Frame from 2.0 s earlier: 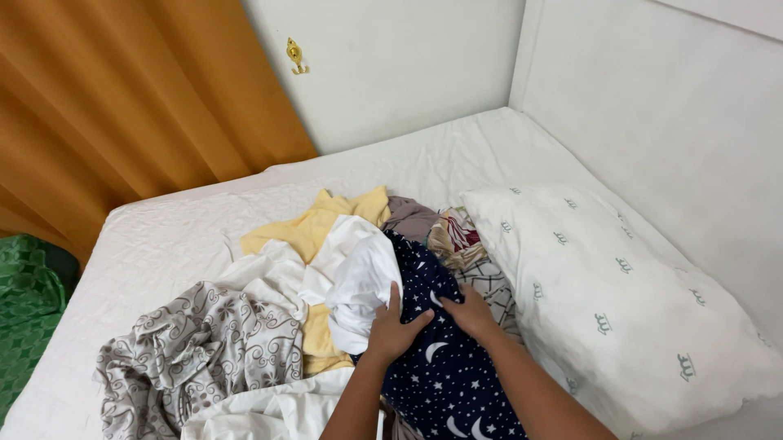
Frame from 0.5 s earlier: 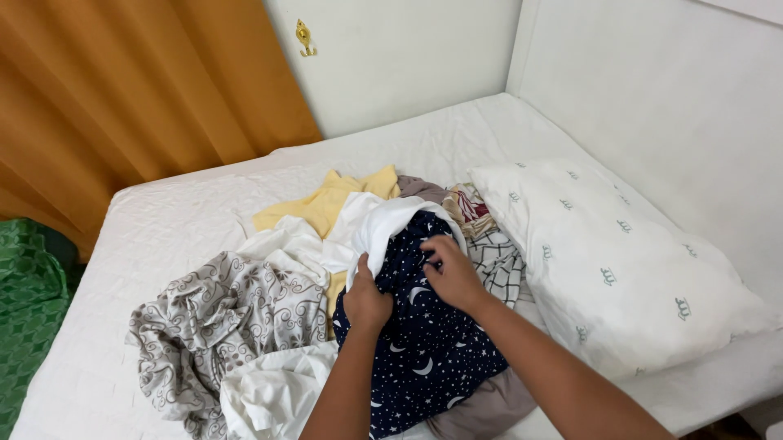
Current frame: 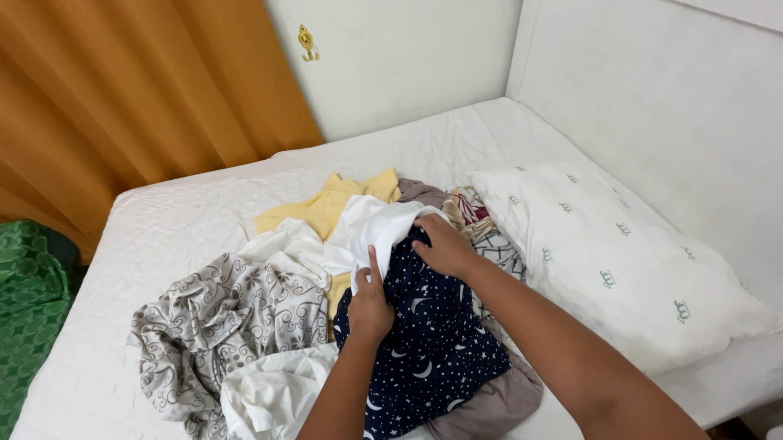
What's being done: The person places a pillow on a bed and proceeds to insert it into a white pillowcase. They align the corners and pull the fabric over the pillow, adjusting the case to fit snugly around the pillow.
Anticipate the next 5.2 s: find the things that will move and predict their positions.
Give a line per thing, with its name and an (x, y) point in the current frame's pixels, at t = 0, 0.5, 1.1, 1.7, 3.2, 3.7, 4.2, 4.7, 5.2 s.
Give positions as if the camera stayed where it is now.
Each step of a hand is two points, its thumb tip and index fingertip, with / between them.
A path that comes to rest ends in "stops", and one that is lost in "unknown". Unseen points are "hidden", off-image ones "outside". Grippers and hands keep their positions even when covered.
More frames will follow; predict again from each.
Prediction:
navy pillow with moon and star print: (425, 332) (425, 330) (426, 327) (427, 317) (403, 323) (410, 333) stops
white pillowcase: (377, 235) (375, 230) (382, 232) (377, 227) (381, 221) (391, 238) (399, 248) (391, 233) (398, 241)
left hand: (382, 306)/(365, 246) (392, 313)/(363, 256) (409, 270)/(365, 254) (381, 280)/(371, 257) (345, 251)/(348, 247) (381, 274)/(384, 275) (363, 298)/(368, 288) (361, 296)/(358, 285) (388, 295)/(391, 289)
right hand: (416, 244)/(417, 220) (407, 242)/(412, 224) (406, 247)/(407, 233) (431, 222)/(433, 217) (381, 309)/(374, 253) (416, 292)/(411, 269) (457, 271)/(460, 266) (413, 309)/(408, 271) (399, 313)/(400, 269)

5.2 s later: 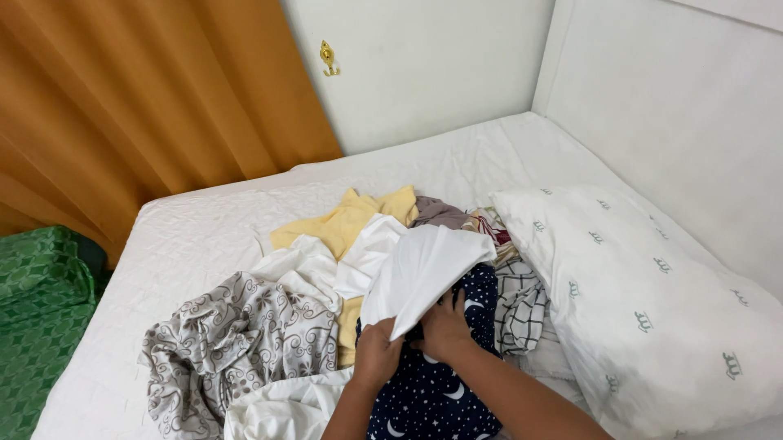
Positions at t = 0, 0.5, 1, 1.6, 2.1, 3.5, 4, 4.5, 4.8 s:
navy pillow with moon and star print: (431, 367) (446, 373) (447, 367) (447, 374) (426, 388) (419, 388) (419, 405) (433, 429) (435, 437)
white pillowcase: (414, 269) (430, 281) (417, 278) (404, 283) (372, 296) (380, 300) (389, 310) (397, 332) (407, 335)
left hand: (402, 327)/(406, 321) (442, 355)/(428, 365) (411, 355)/(422, 353) (438, 345)/(421, 303) (402, 326)/(407, 308) (378, 348)/(385, 334) (417, 368)/(419, 356) (382, 287)/(349, 280) (381, 300)/(384, 304)
right hand: (413, 346)/(416, 297) (430, 330)/(444, 287) (471, 260)/(458, 257) (471, 296)/(464, 295) (427, 315)/(430, 307) (448, 319)/(454, 306) (414, 317)/(422, 278) (424, 345)/(413, 325) (438, 354)/(433, 334)

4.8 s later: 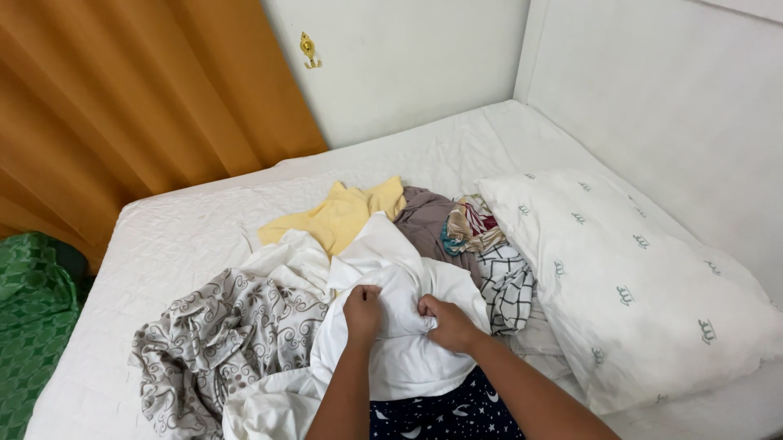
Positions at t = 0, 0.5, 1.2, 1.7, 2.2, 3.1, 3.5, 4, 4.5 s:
navy pillow with moon and star print: (428, 412) outside outside outside outside outside outside outside hidden
white pillowcase: (398, 318) (420, 344) (439, 375) (436, 383) (430, 401) (437, 413) (432, 401) (444, 413) (453, 409)
left hand: (372, 286)/(375, 290) (419, 321)/(404, 316) (438, 357)/(429, 352) (438, 366)/(430, 370) (399, 364)/(391, 354) (388, 351)/(383, 342) (377, 347)/(376, 354) (397, 370)/(406, 338) (405, 339)/(404, 343)
right hand: (428, 334)/(422, 316) (456, 378)/(447, 350) (436, 291)/(451, 279) (435, 293)/(439, 292) (490, 328)/(481, 321) (439, 372)/(462, 337) (456, 340)/(461, 335) (482, 355)/(475, 312) (435, 380)/(440, 359)

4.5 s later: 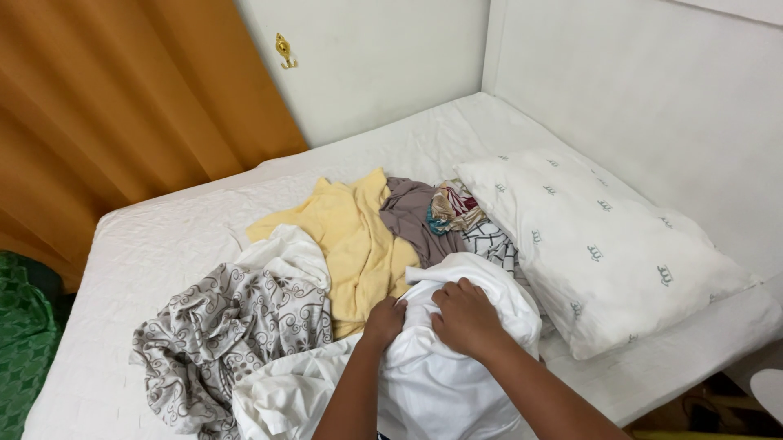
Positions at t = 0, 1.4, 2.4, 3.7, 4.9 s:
navy pillow with moon and star print: hidden (418, 361) (421, 319) (411, 293) (402, 327)
white pillowcase: (450, 348) (410, 266) (394, 246) (398, 225) (394, 256)
left hand: (403, 299)/(402, 304) (363, 306)/(359, 293) (438, 320)/(436, 285) (415, 276)/(403, 266) (359, 320)/(359, 315)
right hand: (434, 319)/(436, 302) (436, 337)/(433, 288) (443, 255)/(444, 254) (426, 258)/(422, 253) (407, 339)/(396, 318)

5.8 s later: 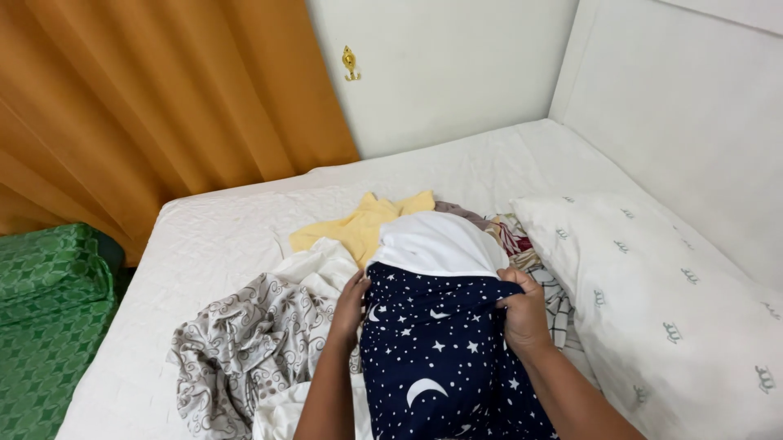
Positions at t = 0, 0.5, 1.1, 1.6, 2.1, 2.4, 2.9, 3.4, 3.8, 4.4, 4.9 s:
navy pillow with moon and star print: (440, 348) (455, 314) (467, 290) (498, 288) (530, 300) (503, 295) (494, 324) (511, 325) (513, 329) (499, 336) (465, 323)
white pillowcase: (438, 244) (449, 230) (460, 220) (442, 221) (451, 248) (432, 248) (434, 273) (435, 277) (448, 272) (428, 275) (423, 241)
left hand: (368, 282)/(363, 270) (385, 260)/(388, 255) (403, 242)/(403, 237) (416, 232)/(414, 241) (503, 315)/(479, 273) (449, 275)/(451, 262) (464, 297)/(466, 291) (469, 287)/(463, 283) (471, 304)/(474, 296) (418, 318)/(410, 301) (403, 274)/(401, 264)
right hand: (497, 300)/(513, 300) (525, 278)/(521, 266) (534, 268)/(512, 249) (534, 257)/(521, 246) (534, 254)/(519, 248) (539, 248)/(522, 246) (511, 267)/(502, 267) (477, 366)/(467, 293) (489, 338)/(493, 266) (482, 292)/(471, 283) (481, 264)/(477, 258)

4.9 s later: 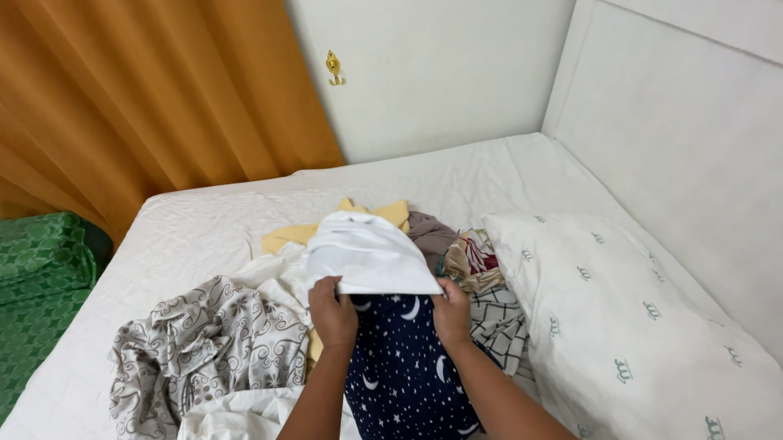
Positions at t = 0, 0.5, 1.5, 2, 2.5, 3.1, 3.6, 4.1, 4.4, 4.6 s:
navy pillow with moon and star print: (404, 348) (423, 357) (435, 350) (450, 352) (452, 374) (459, 375) (458, 377) (414, 341) (401, 333) (398, 337)
white pillowcase: (369, 257) (393, 267) (404, 276) (408, 282) (409, 295) (424, 287) (419, 293) (397, 258) (357, 263) (360, 264)
left hand: (342, 291)/(340, 280) (395, 305)/(396, 296) (370, 331)/(368, 321) (410, 339)/(404, 344) (375, 380)/(374, 364) (439, 395)/(396, 353) (401, 381)/(394, 364) (353, 290)/(350, 285) (316, 302)/(312, 303) (323, 300)/(319, 301)
right hand: (431, 286)/(428, 279) (443, 310)/(449, 299) (427, 338)/(449, 308) (411, 344)/(400, 316) (436, 357)/(428, 337) (475, 339)/(481, 320) (469, 338)/(474, 325) (492, 305)/(496, 303) (477, 311)/(485, 310) (435, 298)/(445, 289)

